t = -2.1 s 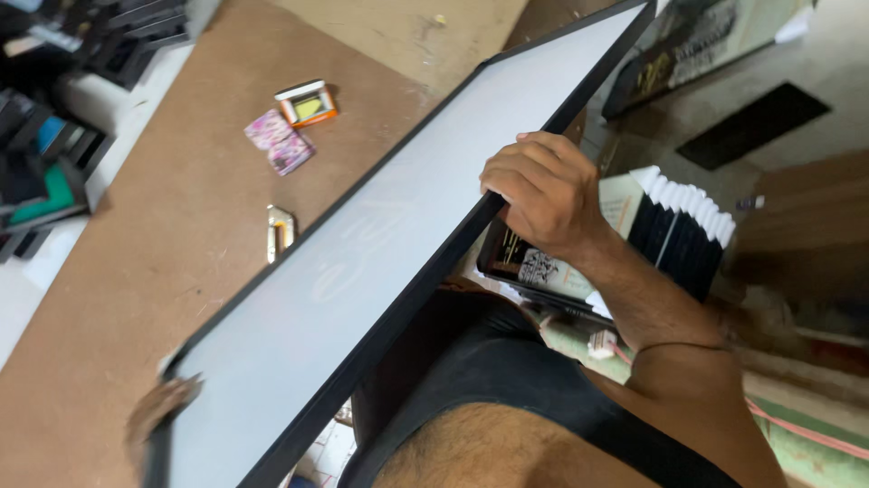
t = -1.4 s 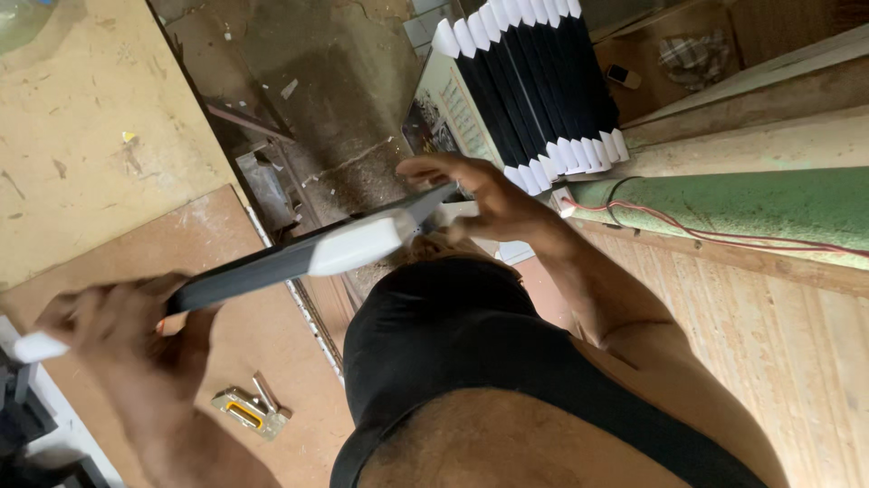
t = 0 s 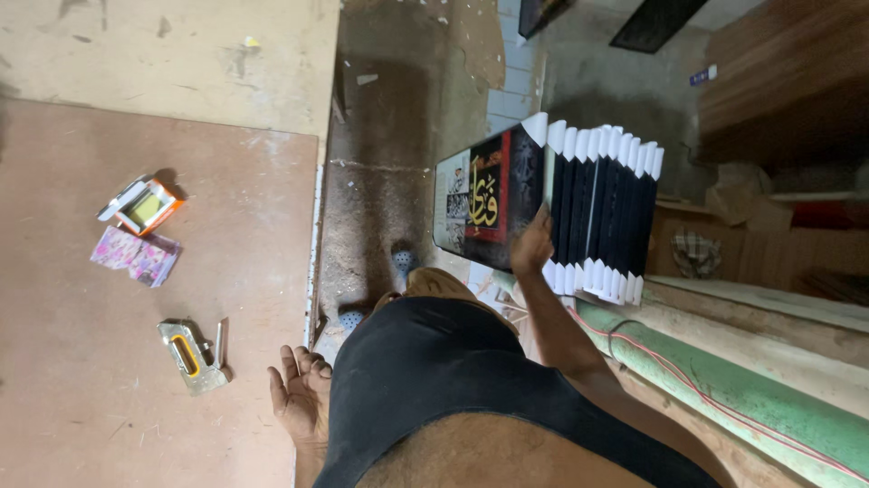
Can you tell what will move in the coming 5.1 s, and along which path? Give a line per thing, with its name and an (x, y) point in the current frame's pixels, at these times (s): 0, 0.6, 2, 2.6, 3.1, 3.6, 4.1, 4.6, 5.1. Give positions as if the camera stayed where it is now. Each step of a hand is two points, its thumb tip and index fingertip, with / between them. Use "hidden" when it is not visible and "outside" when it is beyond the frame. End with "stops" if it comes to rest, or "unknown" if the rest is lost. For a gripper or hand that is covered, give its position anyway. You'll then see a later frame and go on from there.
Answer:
large black-framed calligraphy picture: (489, 197) (529, 248) hidden hidden hidden hidden hidden hidden hidden
white paper corner protector: hidden hidden hidden hidden (241, 215) (163, 260) outside outside outside
left hand: (268, 369)/(288, 349) (249, 463)/(273, 437) outside outside outside outside outside outside outside
right hand: (520, 224)/(546, 201) (476, 97)/(558, 98) outside (240, 403)/(228, 386) (254, 224)/(247, 216) (170, 246)/(171, 237) (167, 448)/(141, 439) (161, 458)/(132, 463) outside

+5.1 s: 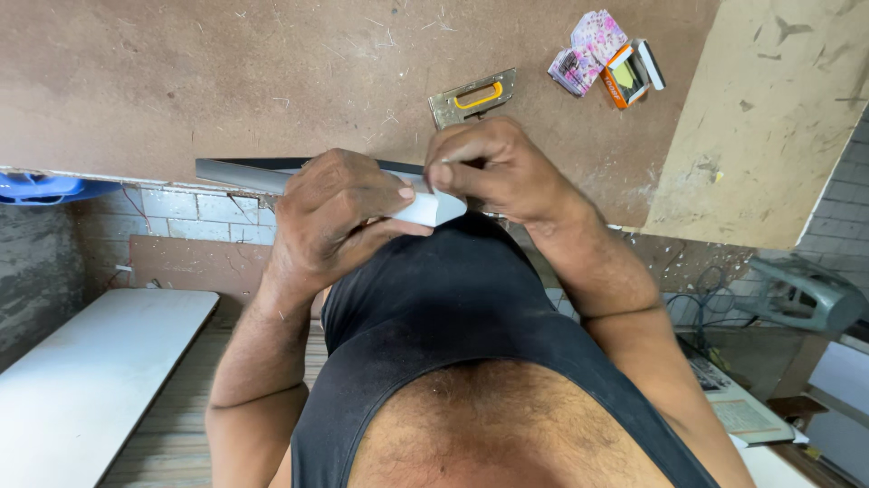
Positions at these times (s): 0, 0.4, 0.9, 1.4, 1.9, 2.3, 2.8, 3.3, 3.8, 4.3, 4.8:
framed teal panda picture: (339, 176) (335, 157) (301, 120) (296, 128) (287, 127) (289, 127) (317, 93) (335, 137) (376, 123) (379, 104) (385, 105)
metal staple gun with yellow handle: (472, 99) (472, 99) (471, 135) (456, 181) (443, 181) (440, 177) (512, 166) stops
white paper corner protector: (428, 205) (376, 157) (423, 158) (424, 160) (417, 161) (416, 162) (435, 150) (496, 95) (538, 153) (548, 132) (515, 93)
white paper corner protector: hidden hidden hidden hidden hidden hidden hidden (572, 68) (589, 25) (474, 103) (454, 91)
left hand: (428, 231)/(404, 200) (384, 186)/(368, 142) (425, 176)/(420, 159) (422, 180)/(412, 166) (422, 181)/(411, 169) (421, 182)/(410, 168) (366, 209)/(350, 184) (302, 200)/(304, 197) (438, 168)/(449, 119) (463, 129)/(442, 32) (457, 135)/(444, 103)
right hand: (426, 179)/(423, 185) (443, 111)/(456, 113) (469, 168)/(484, 135) (445, 198)/(474, 191) (428, 195)/(455, 189) (422, 190)/(451, 187) (484, 179)/(516, 163) (573, 82)/(584, 72) (633, 58)/(631, 54) (501, 123)/(526, 106) (500, 134)/(521, 114)

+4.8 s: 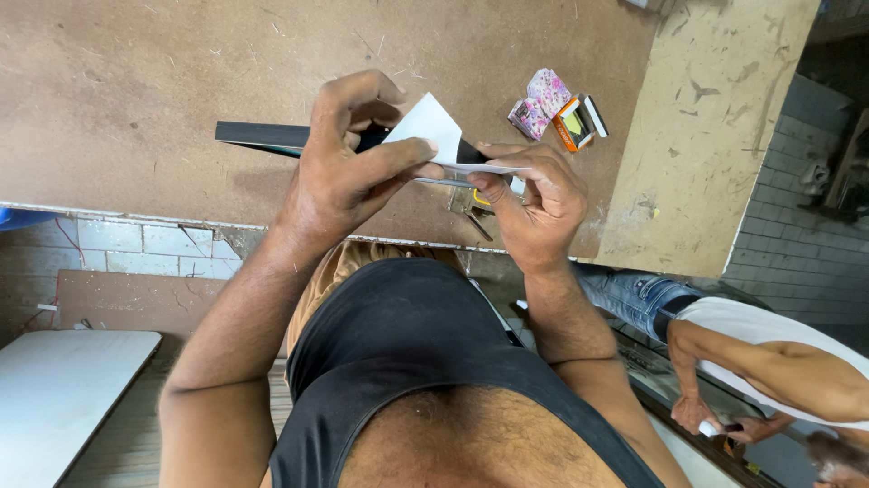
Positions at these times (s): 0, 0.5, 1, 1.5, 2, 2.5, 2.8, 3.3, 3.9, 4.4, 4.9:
framed teal panda picture: (367, 146) (378, 161) (303, 113) (286, 131) (284, 139) (295, 130) (303, 124) (345, 194) (327, 139) (331, 144) (333, 164)
metal staple gun with yellow handle: (475, 201) (475, 192) (474, 183) (450, 199) (427, 205) (456, 199) (486, 189) (486, 189) (486, 189) (486, 189) hidden
white paper corner protector: (486, 138) (459, 105) (433, 75) (342, 37) (349, 37) (356, 37) (361, 35) hidden hidden hidden hidden
white paper corner protector: (432, 136) (448, 191) (415, 155) (399, 177) (402, 186) (407, 184) (407, 183) (490, 193) hidden hidden hidden
white paper corner protector: hidden hidden hidden hidden hidden hidden hidden (535, 105) (429, 132) (397, 120) (425, 193)
left hand: (435, 176)/(425, 149) (438, 212)/(444, 156) (400, 184)/(393, 159) (401, 198)/(396, 184) (403, 207)/(394, 192) (366, 228)/(360, 191) (268, 224)/(271, 224) (350, 233)/(353, 214) (424, 164)/(398, 80) (413, 158)/(387, 135) (415, 212)/(417, 153)
right hand: (472, 173)/(492, 157) (451, 157)/(439, 173) (467, 179)/(486, 160) (452, 219)/(464, 207) (416, 218)/(437, 215) (438, 216)/(466, 200) (515, 131)/(551, 104) (549, 106)/(556, 103) (462, 154)/(483, 133) (447, 159)/(461, 140) (419, 161)/(409, 175)

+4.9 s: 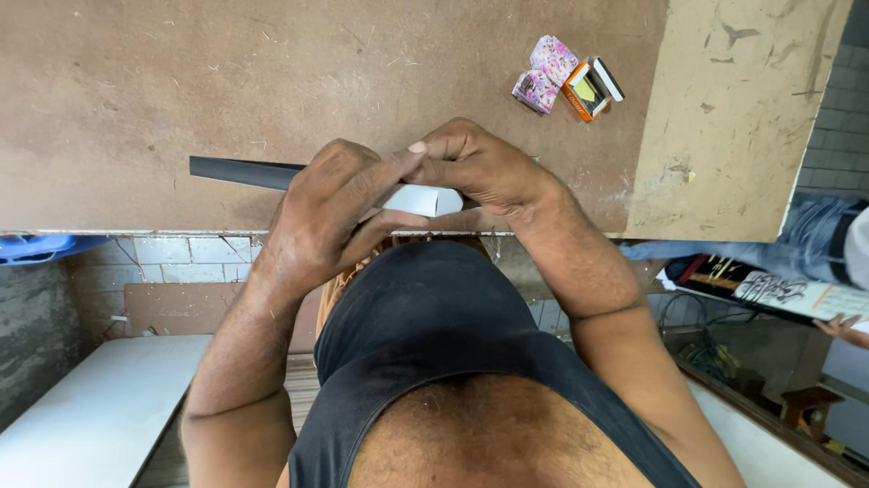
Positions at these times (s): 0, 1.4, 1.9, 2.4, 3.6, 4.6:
framed teal panda picture: (333, 180) (302, 145) (301, 144) (304, 147) (307, 177) (319, 174)
metal staple gun with yellow handle: hidden (445, 206) (438, 203) (453, 207) (493, 192) (493, 192)
white paper corner protector: hidden (198, 105) (198, 104) (200, 107) (158, 187) (179, 182)
white paper corner protector: (425, 201) (421, 186) (418, 186) (415, 188) (455, 182) (469, 185)
white paper corner protector: hidden hidden hidden hidden (510, 104) (387, 160)
left hand: (416, 220)/(411, 163) (420, 206)/(411, 191) (419, 207)/(410, 194) (391, 228)/(386, 190) (389, 182)/(363, 126) (392, 196)/(375, 171)
right hand: (418, 168)/(410, 183) (436, 219)/(464, 217) (427, 221)/(456, 219) (438, 222)/(467, 206) (537, 148)/(544, 128) (432, 188)/(444, 163)

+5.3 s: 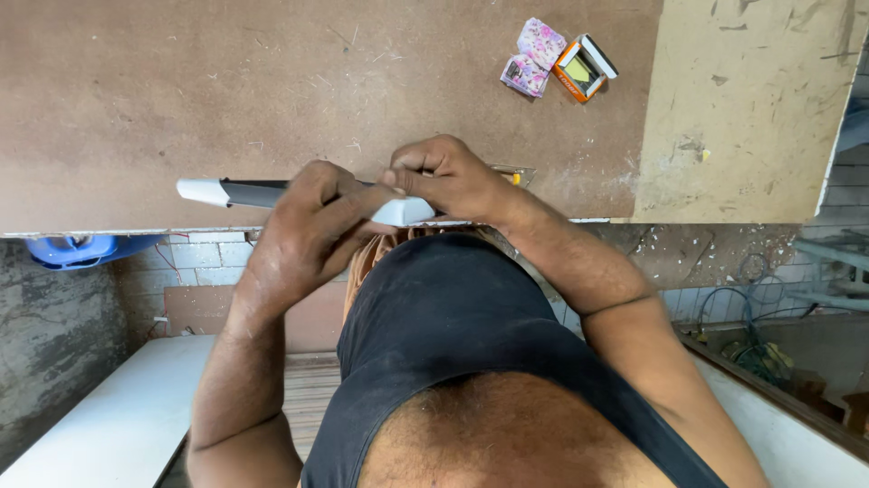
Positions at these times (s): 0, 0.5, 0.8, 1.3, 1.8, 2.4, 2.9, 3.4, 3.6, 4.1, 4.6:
framed teal panda picture: (326, 198) (292, 142) (288, 144) (276, 154) (275, 161) (171, 88) (206, 47) outside stops
framed sunset tree picture: hidden hidden hidden hidden hidden hidden hidden hidden hidden outside (304, 198)
metal staple gun with yellow handle: (509, 178) (463, 180) (465, 187) (418, 195) (410, 202) (481, 200) (567, 178) stops
white paper corner protector: (202, 191) (275, 243) (282, 244) (271, 251) (267, 261) (143, 284) (172, 180) (7, 87) stops
white paper corner protector: hidden (191, 109) (189, 115) (174, 122) (172, 134) (265, 113) (343, 96) (200, 63) stops
white paper corner protector: (358, 83) (328, 41) (320, 46) (306, 53) (294, 61) outside outside outside stops
white paper corner protector: (403, 211) (402, 169) (401, 172) (389, 182) (379, 191) outside outside outside stops
left hand: (393, 225)/(396, 183) (415, 187)/(403, 178) (411, 193)/(404, 178) (407, 200)/(393, 189) (388, 212)/(379, 185) (160, 165)/(132, 146) (159, 84)/(131, 61) outside outside outside (232, 217)/(187, 193)
right hand: (389, 171)/(396, 190) (460, 209)/(469, 178) (463, 200)/(483, 192) (420, 206)/(445, 199) (415, 206)/(442, 199) (481, 166)/(501, 152) (508, 194)/(525, 188) (528, 241)/(538, 242) (532, 245)/(545, 245) (560, 204)/(571, 201) (472, 91)/(487, 75)

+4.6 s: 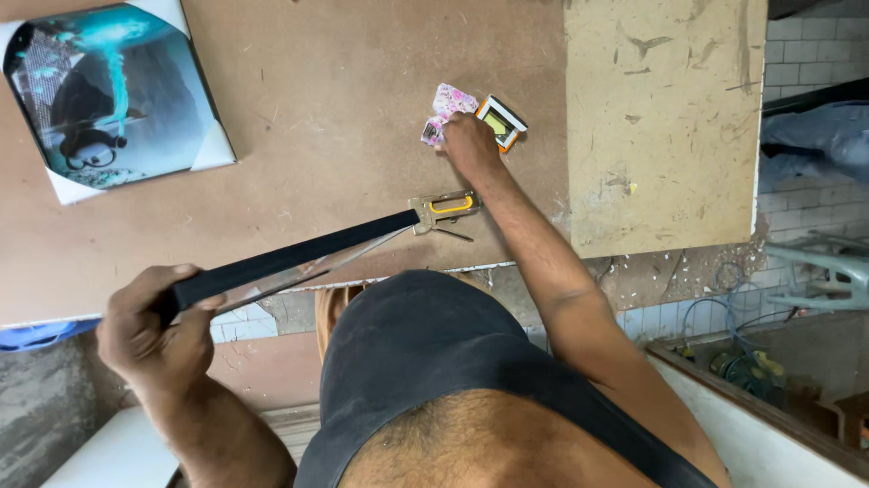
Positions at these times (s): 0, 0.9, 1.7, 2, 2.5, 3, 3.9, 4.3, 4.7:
framed sunset tree picture: (278, 264) (269, 254) (282, 285) (272, 282) (281, 231) (276, 240) (282, 231) (268, 258) (257, 266)
metal staple gun with yellow handle: (445, 210) (445, 210) (445, 210) (445, 210) (430, 226) (405, 248) (437, 227) (456, 220) (456, 220)
white paper corner protector: (437, 130) (326, 226) (352, 277) (327, 269) (388, 236) (391, 236) (393, 233) (390, 204) (381, 216)
white paper corner protector: hidden hidden hidden hidden hidden hidden hidden (456, 132) (424, 134)
left hand: (216, 287)/(177, 272) (329, 240)/(279, 197) (352, 298)/(322, 258) (321, 284)/(313, 250) (397, 247)/(387, 238) (398, 254)/(388, 242) (338, 307)/(320, 301) (260, 344)/(249, 336) (289, 256)/(265, 234)
right hand: (438, 151)/(450, 136) (370, 223)/(370, 206) (335, 258)/(346, 276) (353, 218)/(365, 227) (451, 254)/(456, 223) (418, 258)/(442, 247) (435, 231)/(457, 215) (461, 140)/(468, 134) (459, 139)/(460, 135)

